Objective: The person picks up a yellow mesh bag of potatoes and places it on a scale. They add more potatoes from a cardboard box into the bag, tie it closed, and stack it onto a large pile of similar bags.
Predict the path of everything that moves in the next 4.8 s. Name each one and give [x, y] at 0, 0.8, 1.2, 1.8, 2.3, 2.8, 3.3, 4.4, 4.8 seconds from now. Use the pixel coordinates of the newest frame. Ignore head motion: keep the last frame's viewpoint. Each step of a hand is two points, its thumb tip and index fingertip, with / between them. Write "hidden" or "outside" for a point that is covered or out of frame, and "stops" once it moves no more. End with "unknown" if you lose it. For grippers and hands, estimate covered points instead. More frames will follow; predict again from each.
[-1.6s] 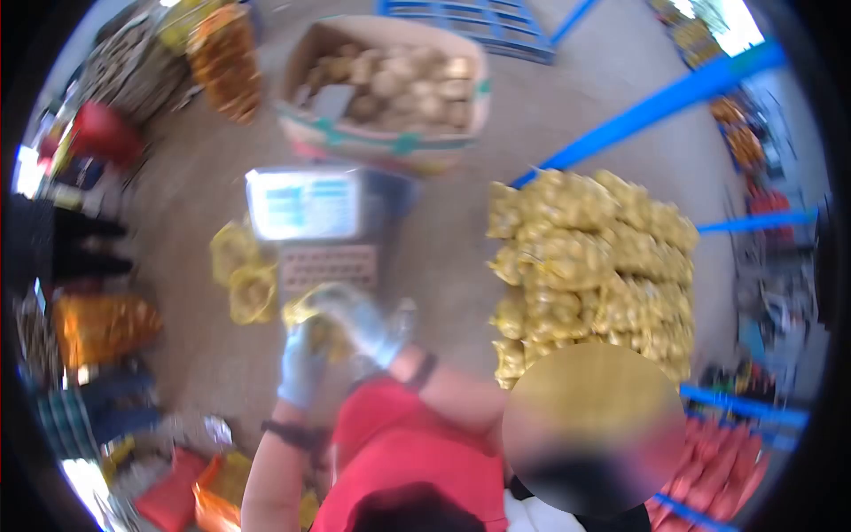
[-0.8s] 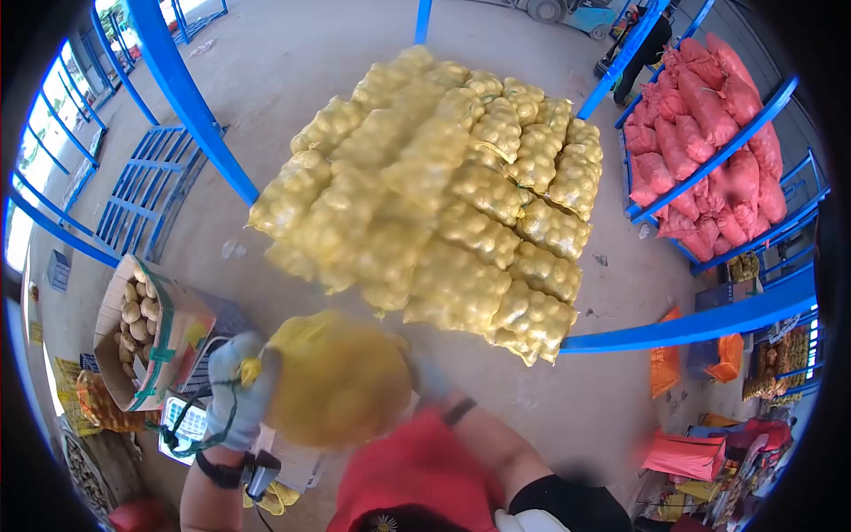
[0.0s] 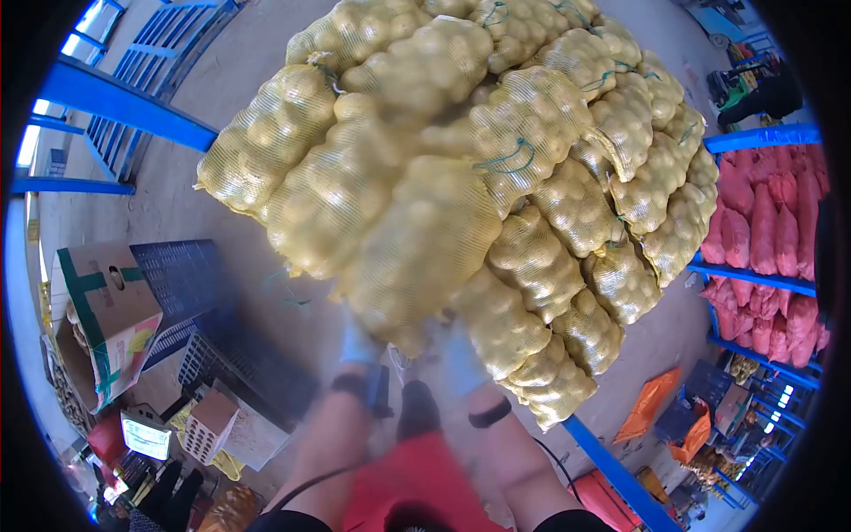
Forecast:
yellow mesh bag of potatoes: [419, 250] [290, 325] [260, 436] stops
yellow mesh bag of potatoes: [166, 482] [166, 482] [166, 482] [195, 468] [168, 529] hidden outside [196, 514] [194, 506]
left hand: [342, 297]/[375, 286] [349, 324]/[343, 313] [262, 484]/[270, 480] [217, 463]/[224, 462] [197, 522]/[197, 518] outside outside outside/[205, 529] [210, 529]/[210, 526]
right hand: [427, 325]/[429, 311] [408, 333]/[440, 309] [302, 461]/[311, 447] [188, 437]/[189, 429] [170, 505]/[170, 503] outside [201, 519]/[196, 510] [211, 499]/[211, 490] [204, 503]/[197, 499]

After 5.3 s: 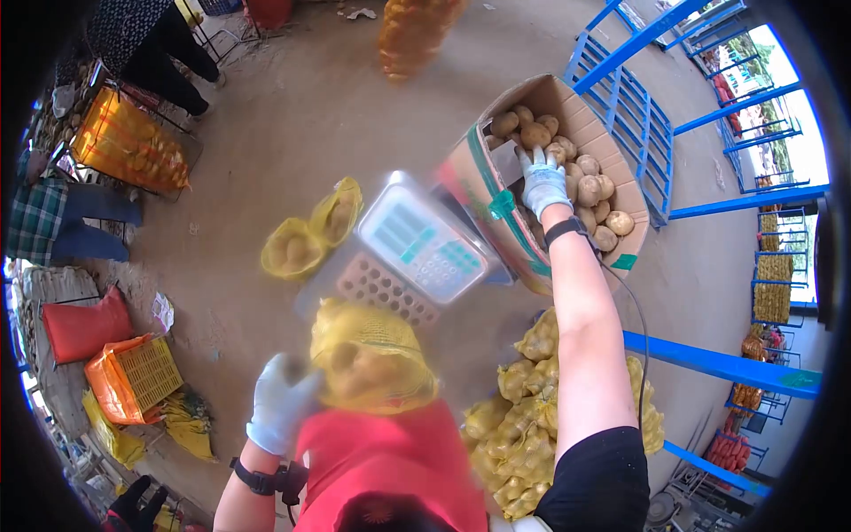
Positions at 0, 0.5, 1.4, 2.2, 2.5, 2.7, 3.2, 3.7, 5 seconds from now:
yellow mesh bag of potatoes: [368, 358] [368, 358] [357, 367] [381, 367] [352, 359] [352, 359] [352, 359] [337, 365] [362, 360]
white paper label: [505, 162] [503, 164] [357, 352] [357, 352] [357, 352] [357, 352] [357, 352] hidden hidden
green tie string: hidden hidden hidden hidden hidden hidden hidden outside [409, 397]
left hand: [316, 373]/[301, 368] [315, 381]/[290, 357] [307, 351]/[305, 334] [389, 366]/[388, 351] [238, 318]/[251, 311] [226, 342]/[236, 342] [239, 370]/[247, 367] [326, 364]/[369, 391] [358, 381]/[358, 371]
right hand: [531, 181]/[523, 150] [523, 175]/[516, 151] [409, 372]/[421, 353] [405, 414]/[410, 405] [398, 438]/[391, 426] [417, 413]/[421, 398] [409, 442]/[406, 425] outside/[301, 525] [417, 402]/[419, 392]

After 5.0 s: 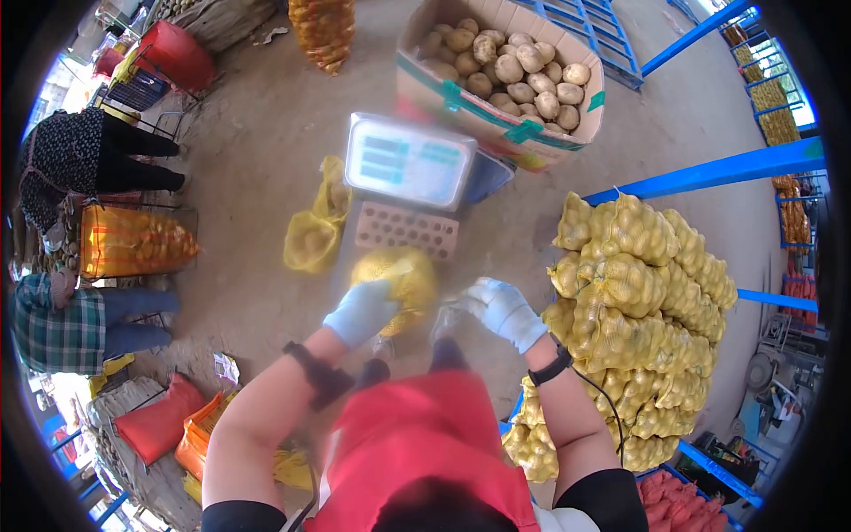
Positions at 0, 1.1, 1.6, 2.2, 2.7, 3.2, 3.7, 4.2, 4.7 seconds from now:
yellow mesh bag of potatoes: [395, 285] [388, 280] [398, 281] [392, 272] [388, 273] [392, 274] [422, 308] [566, 468] [625, 502]
green tie string: [452, 301] hidden hidden hidden hidden hidden hidden hidden [682, 465]
left hand: [397, 304]/[394, 296] [404, 296]/[412, 283] [390, 295]/[394, 289] [397, 292]/[388, 284] [396, 292]/[401, 287] [396, 295]/[390, 282] [391, 284]/[386, 281] [629, 495]/[619, 493] [654, 505]/[654, 502]
right hand: [461, 302]/[460, 293] [401, 251]/[401, 253] [433, 280]/[420, 289] [399, 289]/[400, 285] [400, 288]/[411, 284] [414, 279]/[410, 281] [414, 289]/[396, 297] [560, 466]/[552, 450] [585, 529]/[586, 513]

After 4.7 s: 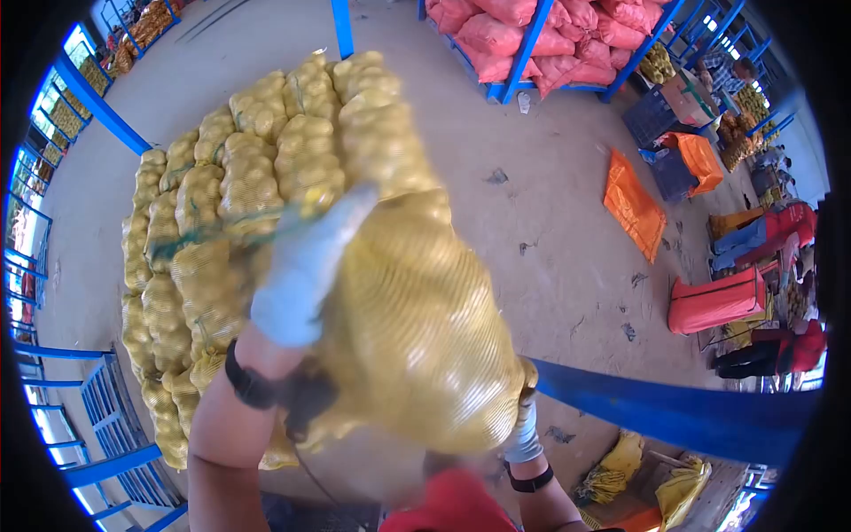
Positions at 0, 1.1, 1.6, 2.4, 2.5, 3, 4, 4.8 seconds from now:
yellow mesh bag of potatoes: [412, 326] [403, 208] [414, 211] [377, 432] hidden hidden hidden hidden
green tie string: [219, 233] [373, 136] [373, 136] hidden hidden hidden hidden hidden
left hand: [362, 208]/[360, 201] [394, 192]/[368, 170] [386, 175]/[367, 162] outside outside outside unknown
right hand: [530, 389]/[495, 359] [405, 218]/[434, 185] [407, 265]/[439, 231] [328, 405]/[322, 384] [296, 469]/[284, 457] outside unknown

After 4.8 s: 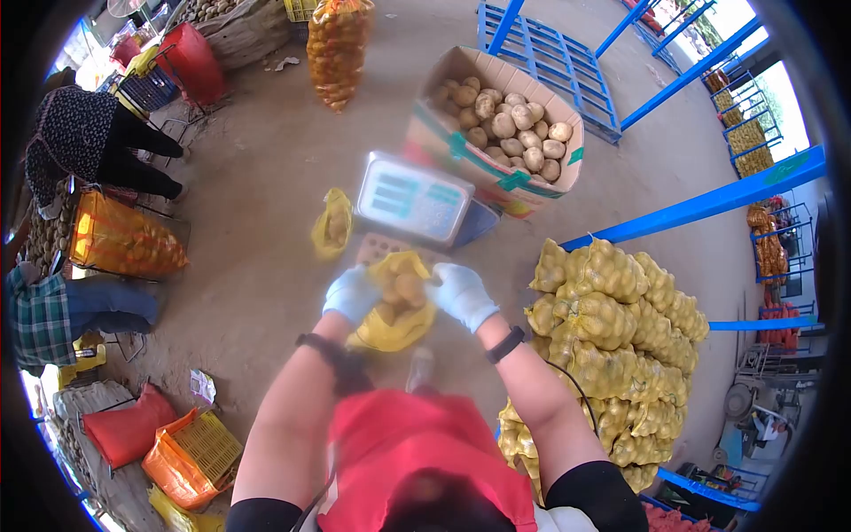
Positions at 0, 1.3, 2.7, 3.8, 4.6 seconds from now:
white paper label: hidden hidden hidden [520, 116] [389, 300]
potato: hidden [425, 278] [505, 113] hidden hidden
left hand: [371, 279]/[359, 265] [361, 294]/[340, 280] [328, 316]/[319, 310] [339, 314]/[328, 309] [357, 291]/[349, 287]
right hand: [429, 280]/[437, 278] [427, 282]/[419, 271] [503, 155]/[515, 146] [535, 118]/[531, 115] [400, 268]/[407, 260]

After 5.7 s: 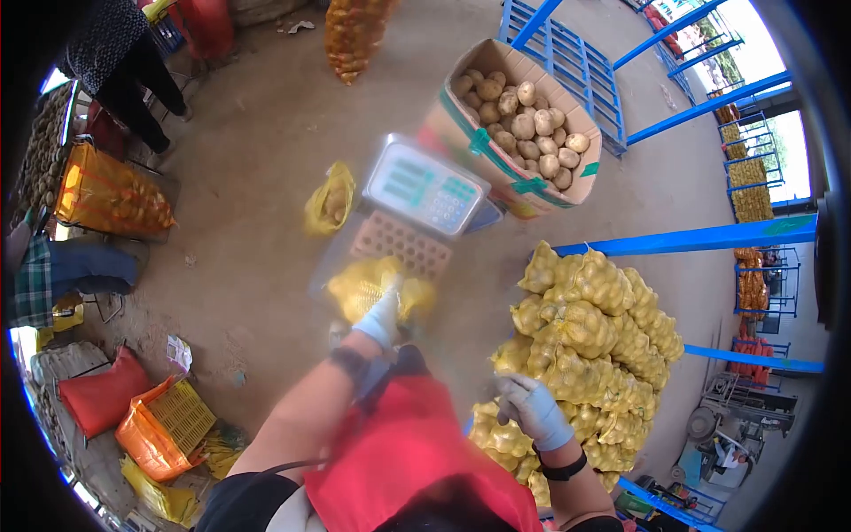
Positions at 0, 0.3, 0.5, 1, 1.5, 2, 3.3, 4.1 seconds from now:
yellow mesh bag of potatoes: [380, 293] [389, 294] [395, 294] [396, 286] [395, 308] [392, 294] [377, 294] [366, 293]
left hand: [400, 274]/[416, 289] [401, 317]/[392, 318] [386, 316]/[377, 312] [394, 304]/[390, 304] [386, 307]/[387, 302] [393, 301]/[387, 300] [390, 305]/[385, 300] [396, 313]/[385, 304]
right hand: [496, 383]/[487, 379] [451, 349]/[451, 350] [434, 276]/[435, 276] [409, 294]/[411, 290] [380, 255]/[384, 253] [431, 288]/[423, 299] [406, 299]/[405, 301] [386, 304]/[394, 297]

